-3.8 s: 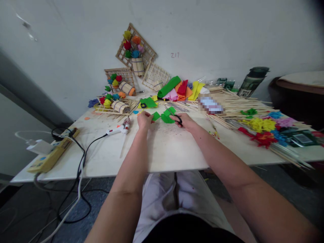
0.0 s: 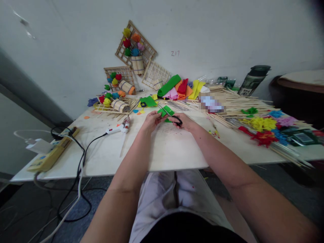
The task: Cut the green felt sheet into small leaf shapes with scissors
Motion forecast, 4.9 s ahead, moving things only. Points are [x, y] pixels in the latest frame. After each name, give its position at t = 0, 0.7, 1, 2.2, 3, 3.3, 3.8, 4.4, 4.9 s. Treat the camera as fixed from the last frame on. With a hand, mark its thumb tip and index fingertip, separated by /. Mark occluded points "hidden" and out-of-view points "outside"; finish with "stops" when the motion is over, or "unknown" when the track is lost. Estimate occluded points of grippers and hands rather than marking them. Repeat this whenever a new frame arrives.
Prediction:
black-handled scissors: [172, 117] [172, 119] [172, 118] [178, 112] [176, 112] [175, 113] [173, 115] [171, 117] [170, 118]
left hand: [163, 114]/[159, 114] [164, 116]/[160, 116] [164, 117]/[161, 116] [165, 111]/[164, 111] [171, 116]/[167, 120] [167, 113]/[163, 116] [162, 111]/[158, 114] stops
right hand: [167, 118]/[171, 121] [163, 122]/[173, 123] [165, 120]/[172, 121] [171, 111]/[174, 111] [169, 115]/[172, 110] unknown

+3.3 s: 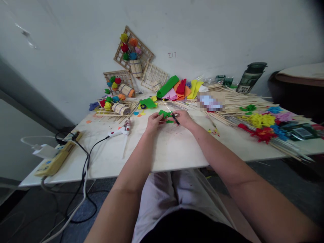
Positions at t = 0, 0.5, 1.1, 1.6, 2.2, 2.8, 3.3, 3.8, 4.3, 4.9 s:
black-handled scissors: [174, 114] [173, 115] [171, 117] stops
small green felt piece: [164, 113] [160, 112] stops
left hand: [166, 114]/[163, 116] [162, 113]/[158, 115] stops

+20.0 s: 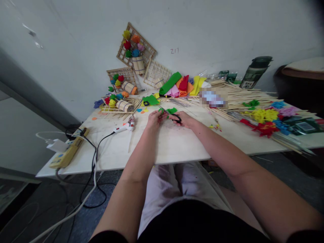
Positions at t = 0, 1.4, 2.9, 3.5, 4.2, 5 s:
black-handled scissors: [172, 115] [172, 115] [178, 110] [177, 110] [184, 104] [179, 109]
small green felt piece: [162, 111] [162, 110] [160, 112] [169, 112] [160, 114] [166, 114]
left hand: [163, 109]/[162, 110] [163, 110]/[162, 110] [161, 110]/[159, 111] [168, 112]/[167, 112] [160, 115]/[159, 116] [165, 117]/[168, 116]
right hand: [167, 116]/[170, 119] [168, 117]/[170, 119] [172, 112]/[175, 111] [172, 116]/[175, 110] [180, 111]/[183, 106] [176, 113]/[178, 109]

